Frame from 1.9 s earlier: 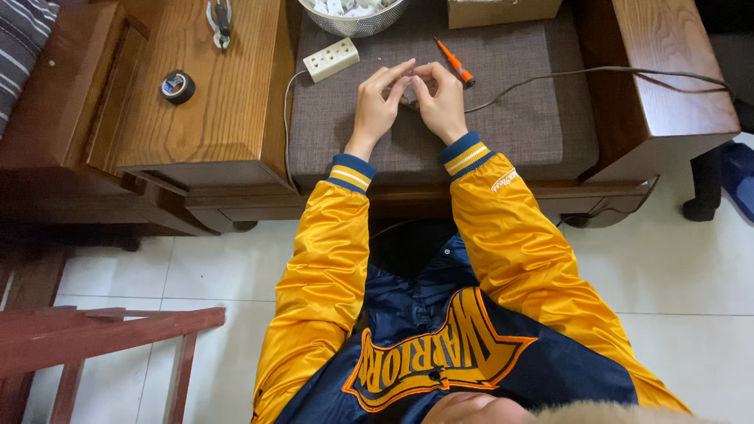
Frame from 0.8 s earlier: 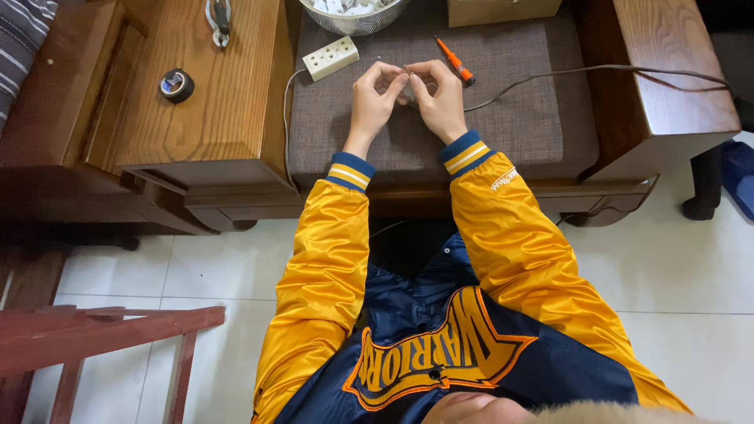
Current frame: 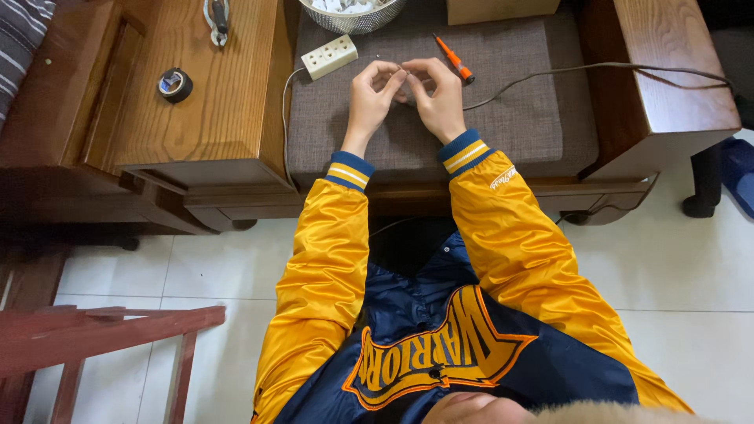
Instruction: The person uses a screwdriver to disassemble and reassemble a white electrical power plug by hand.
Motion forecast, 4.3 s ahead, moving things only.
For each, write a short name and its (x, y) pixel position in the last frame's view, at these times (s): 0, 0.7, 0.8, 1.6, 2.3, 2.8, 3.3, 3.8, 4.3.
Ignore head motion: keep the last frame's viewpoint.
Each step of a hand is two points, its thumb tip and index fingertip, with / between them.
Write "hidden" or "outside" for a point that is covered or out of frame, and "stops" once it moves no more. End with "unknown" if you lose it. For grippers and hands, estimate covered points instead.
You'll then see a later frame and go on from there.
white plug body with metal prongs: (403, 90) (387, 69) stops
white plug cover half: hidden (430, 69) (429, 69) (399, 71) (393, 73) (392, 73) (395, 73) (393, 73) (401, 76)
left hand: (404, 73)/(402, 72) (379, 57)/(384, 60) (378, 58)/(383, 60) (389, 63)/(396, 67) stops
right hand: (409, 74)/(402, 67) (442, 66)/(439, 53) (433, 72)/(435, 62) (405, 78)/(403, 65) (401, 81)/(394, 66) (399, 82)/(392, 68) (400, 82)/(396, 66) (400, 81)/(395, 71) (399, 85)/(402, 73)

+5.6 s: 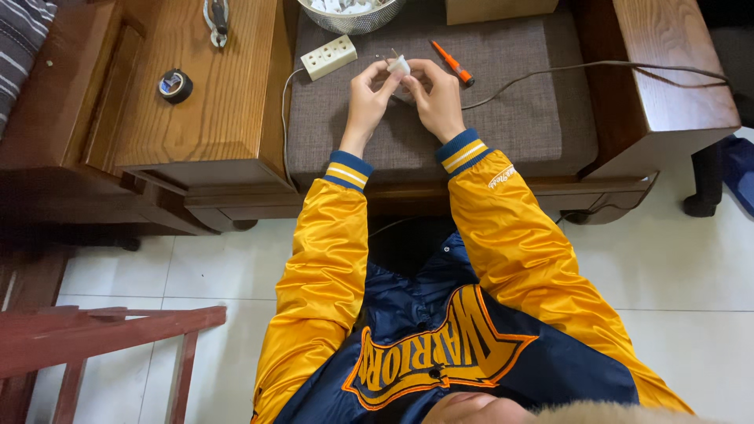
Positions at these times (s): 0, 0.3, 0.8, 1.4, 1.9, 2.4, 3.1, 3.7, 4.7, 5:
white plug body with metal prongs: (396, 66) (380, 59) (358, 55) (367, 56) (340, 59) (337, 60) (347, 60) (352, 60) (372, 60) (373, 60)
white plug cover half: (402, 67) (389, 63) (363, 58) (369, 54) (342, 59) (338, 61) (349, 62) (352, 62) (372, 61) (373, 62)
left hand: (401, 71)/(402, 62) (389, 62)/(389, 58) (362, 56)/(360, 48) (372, 59)/(371, 50) (341, 61)/(340, 53) (338, 63)/(338, 55) (348, 63)/(337, 51) (351, 62)/(343, 48) (373, 72)/(369, 47) (374, 71)/(370, 46)
right hand: (404, 74)/(402, 67) (409, 69)/(408, 56) (426, 66)/(420, 60) (425, 67)/(419, 63) (410, 83)/(403, 78) (379, 64)/(372, 48) (384, 69)/(382, 77) (382, 69)/(388, 69) (378, 64)/(380, 65) (380, 64)/(382, 66)

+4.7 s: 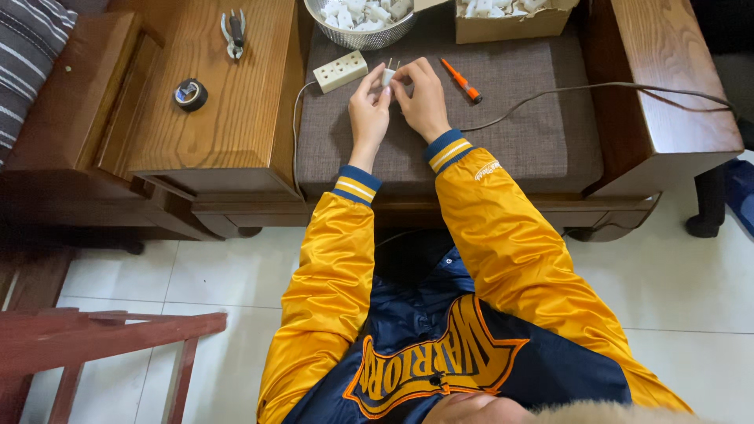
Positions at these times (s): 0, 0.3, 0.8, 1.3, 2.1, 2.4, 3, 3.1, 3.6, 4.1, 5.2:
left hand: (388, 88)/(386, 63) (389, 87)/(387, 63) (388, 88)/(386, 66) (387, 84)/(389, 70) (399, 87)/(396, 85) (390, 82)/(387, 80) (374, 75)/(374, 72) (374, 74)/(374, 70) (377, 76)/(378, 72) (388, 80)/(390, 76) (391, 81)/(393, 77)
right hand: (394, 80)/(396, 81) (396, 80)/(398, 82) (395, 79)/(397, 65) (396, 75)/(394, 66) (395, 71)/(397, 74) (408, 66)/(406, 73) (424, 84)/(420, 84) (415, 85)/(417, 81) (407, 73)/(405, 75) (400, 76)/(399, 78) (400, 78)/(400, 79)

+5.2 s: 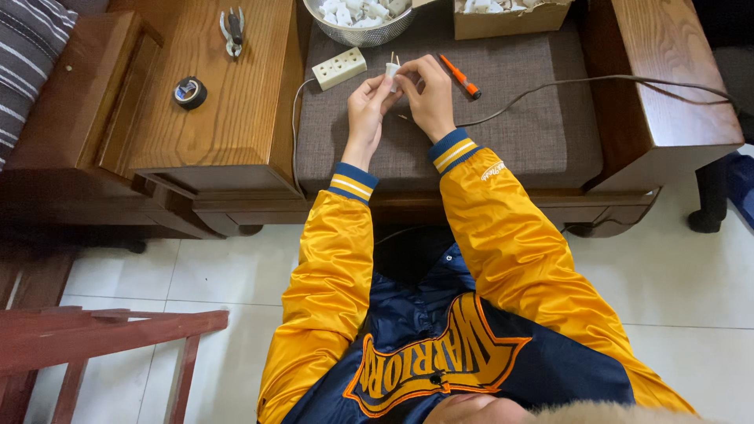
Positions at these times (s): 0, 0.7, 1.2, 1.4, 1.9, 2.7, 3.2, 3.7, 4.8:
right hand: (399, 75)/(399, 76) (391, 82)/(384, 71) (393, 84)/(383, 72) (394, 79)/(392, 75) (399, 78)/(401, 79) (400, 78)/(402, 78) (409, 64)/(407, 59) (408, 63)/(408, 68) (397, 71)/(397, 76)

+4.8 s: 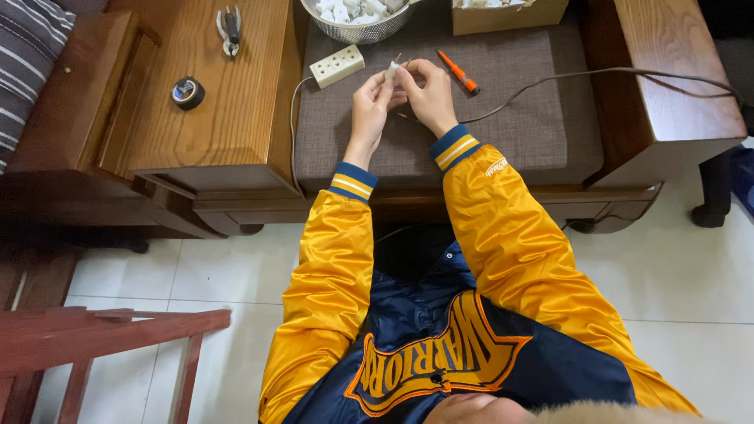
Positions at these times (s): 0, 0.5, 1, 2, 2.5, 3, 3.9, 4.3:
white plug body with metal prongs: (394, 73) (394, 74) (391, 75) (370, 71) (367, 63) (373, 64) stops
white plug cover half: (394, 73) (394, 75) (391, 76) (371, 72) (368, 64) (373, 65) stops
orange screwdriver: (458, 72) (458, 72) (458, 72) (446, 60) (425, 63) (411, 75) (409, 81) (409, 83)
left hand: (393, 74)/(401, 69) (401, 83)/(399, 71) (398, 82)/(398, 73) (376, 76)/(372, 68) (372, 69)/(365, 61) (375, 70)/(375, 63) (377, 72)/(377, 68) (377, 76)/(375, 71)
right hand: (398, 68)/(397, 74) (400, 69)/(399, 71) (397, 69)/(395, 67) (440, 68)/(448, 40) (432, 66)/(430, 65) (412, 74)/(410, 74) (411, 78)/(407, 76) (413, 79)/(420, 71)

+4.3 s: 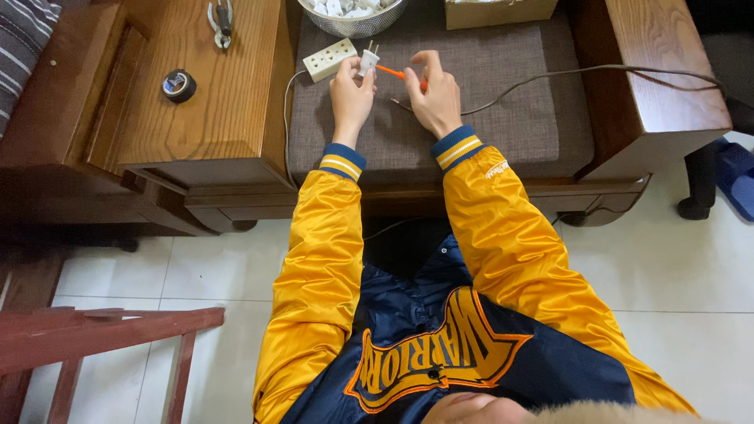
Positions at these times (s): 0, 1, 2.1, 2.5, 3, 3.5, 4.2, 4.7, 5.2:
white plug body with metal prongs: (369, 62) (369, 61) (370, 62) (369, 62) (369, 63) (370, 65) (366, 60) (388, 70) (393, 70)
white plug cover half: (369, 64) (370, 62) (370, 64) (369, 64) (371, 64) (371, 66) (367, 61) (388, 71) (393, 70)
orange screwdriver: (402, 75) (407, 69) (409, 69) (407, 71) (407, 73) (408, 76) (426, 49) (421, 66) (421, 66)
left hand: (370, 69)/(367, 64) (372, 69)/(368, 67) (373, 69)/(371, 66) (371, 69)/(369, 67) (373, 70)/(371, 66) (372, 74)/(371, 68) (369, 65)/(365, 65) (388, 79)/(389, 68) (389, 71)/(392, 65)
right hand: (405, 72)/(412, 64) (412, 67)/(419, 66) (410, 62)/(417, 72) (407, 67)/(412, 74) (402, 72)/(410, 73) (402, 71)/(412, 80) (431, 60)/(428, 46) (405, 72)/(413, 48) (401, 78)/(407, 68)

